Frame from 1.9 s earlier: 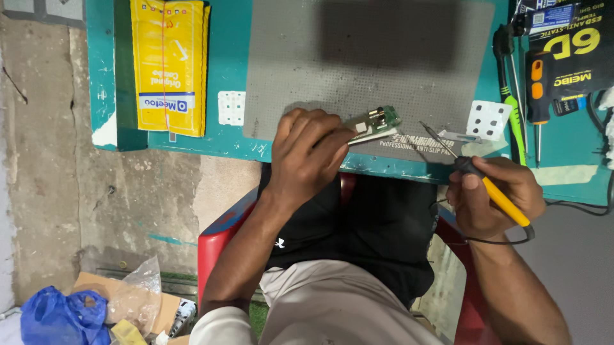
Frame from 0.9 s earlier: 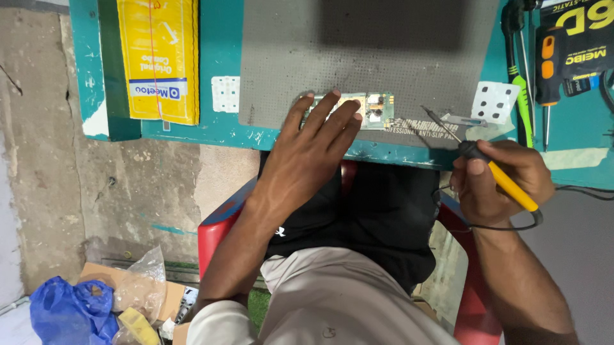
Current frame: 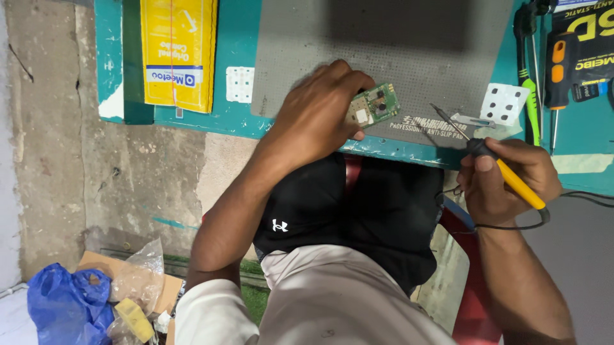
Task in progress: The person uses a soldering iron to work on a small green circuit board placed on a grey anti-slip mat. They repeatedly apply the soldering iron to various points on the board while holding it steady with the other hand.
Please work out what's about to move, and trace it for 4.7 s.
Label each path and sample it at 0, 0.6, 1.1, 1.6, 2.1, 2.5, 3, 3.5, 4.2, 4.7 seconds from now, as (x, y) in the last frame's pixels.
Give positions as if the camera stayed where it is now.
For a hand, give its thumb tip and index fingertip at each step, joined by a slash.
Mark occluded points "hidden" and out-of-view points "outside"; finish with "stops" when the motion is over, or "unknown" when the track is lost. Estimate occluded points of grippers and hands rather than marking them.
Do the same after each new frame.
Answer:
small green circuit board: (357, 111) (349, 74) (323, 100) (337, 104) (341, 103) (346, 100) (352, 94) stops
yellow-handled soldering iron: (492, 159) (493, 159) (495, 160) (490, 159) (493, 163) (494, 162) (453, 156) (436, 156) (426, 155) (427, 153)
left hand: (361, 136)/(370, 85) (348, 66)/(334, 28) (313, 88)/(292, 67) (333, 102)/(285, 109) (333, 118)/(305, 73) (328, 125)/(325, 94) (338, 127)/(331, 92) (341, 123)/(328, 90) stops
right hand: (485, 156)/(490, 151) (486, 155)/(490, 150) (487, 159)/(495, 149) (483, 158)/(492, 152) (483, 161)/(496, 154) (485, 165)/(497, 156) (443, 156)/(461, 143) (429, 154)/(443, 149) (420, 152)/(435, 145) (421, 150)/(436, 145)

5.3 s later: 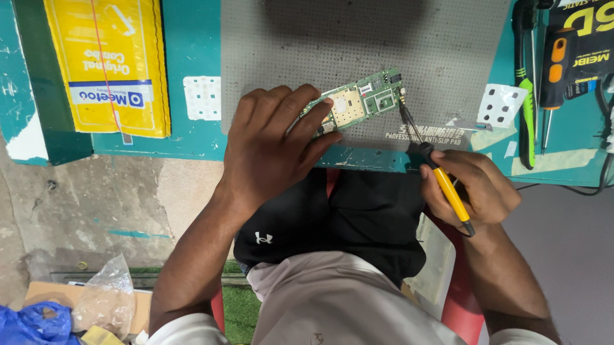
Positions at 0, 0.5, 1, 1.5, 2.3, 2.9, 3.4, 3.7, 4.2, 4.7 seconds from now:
yellow-handled soldering iron: (434, 166) (435, 166) (431, 162) (431, 156) (430, 155) (447, 159) (449, 160) stops
left hand: (340, 138)/(326, 104) (340, 137)/(326, 103) (341, 138)/(327, 106) (343, 145)/(329, 108) (342, 146)/(329, 108) (336, 142)/(333, 113) (336, 142)/(335, 118) (335, 140)/(336, 115) stops
right hand: (424, 160)/(443, 156) (427, 161)/(445, 158) (421, 157)/(440, 152) (421, 153)/(440, 144) (419, 154)/(436, 146) (435, 155)/(454, 147) (439, 158)/(455, 146) stops

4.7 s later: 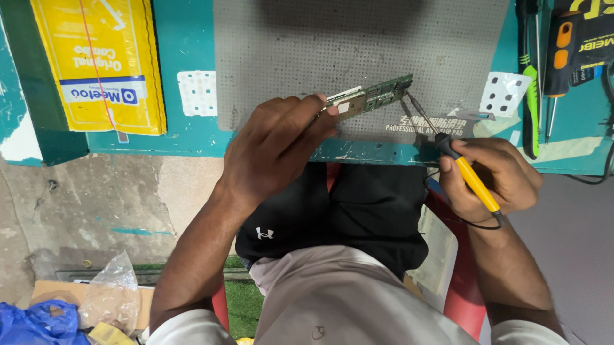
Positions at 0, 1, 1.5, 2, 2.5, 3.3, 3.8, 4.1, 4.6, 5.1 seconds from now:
yellow-handled soldering iron: (456, 155) (455, 156) (448, 156) (445, 154) stops
right hand: (443, 149)/(462, 142) (444, 150)/(463, 144) (437, 152)/(456, 145) (431, 151)/(452, 144) stops

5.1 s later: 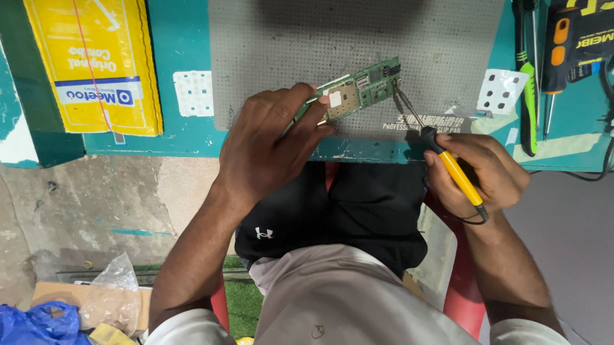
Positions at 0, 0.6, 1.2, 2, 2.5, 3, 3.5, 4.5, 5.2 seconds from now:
small green circuit board: (347, 96) (345, 95) (361, 101) stops
yellow-handled soldering iron: (439, 149) (439, 151) (452, 148) (469, 157) (476, 150) (476, 161) (473, 168) (466, 181) (468, 166)
left hand: (330, 132)/(325, 106) (330, 131)/(319, 97) (333, 225)/(312, 199) (377, 296)/(365, 247) (369, 298)/(357, 247) (360, 311)/(351, 261) (378, 325)/(379, 288) (337, 148)/(310, 110) (335, 138)/(303, 98)
right hand: (428, 146)/(447, 137) (428, 144)/(447, 136) (443, 148)/(464, 136) (458, 157)/(481, 142) (463, 151)/(487, 137) (464, 161)/(487, 143) (461, 168)/(489, 154) (457, 181)/(479, 171) (455, 169)/(486, 162)

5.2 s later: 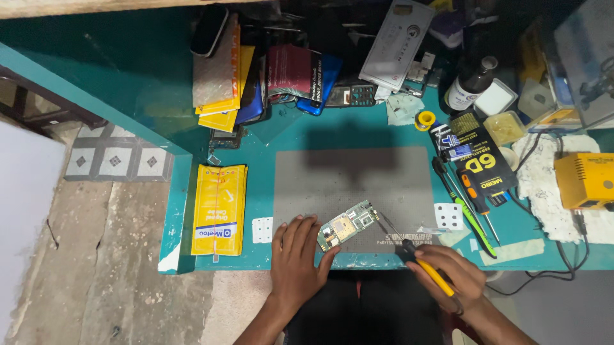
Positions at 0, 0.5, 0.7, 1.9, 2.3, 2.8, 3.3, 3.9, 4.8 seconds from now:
right hand: (412, 262)/(423, 253) (417, 266)/(421, 255) (416, 270)/(420, 261) (407, 268)/(411, 259) (406, 268)/(408, 258) (406, 269)/(409, 259) stops

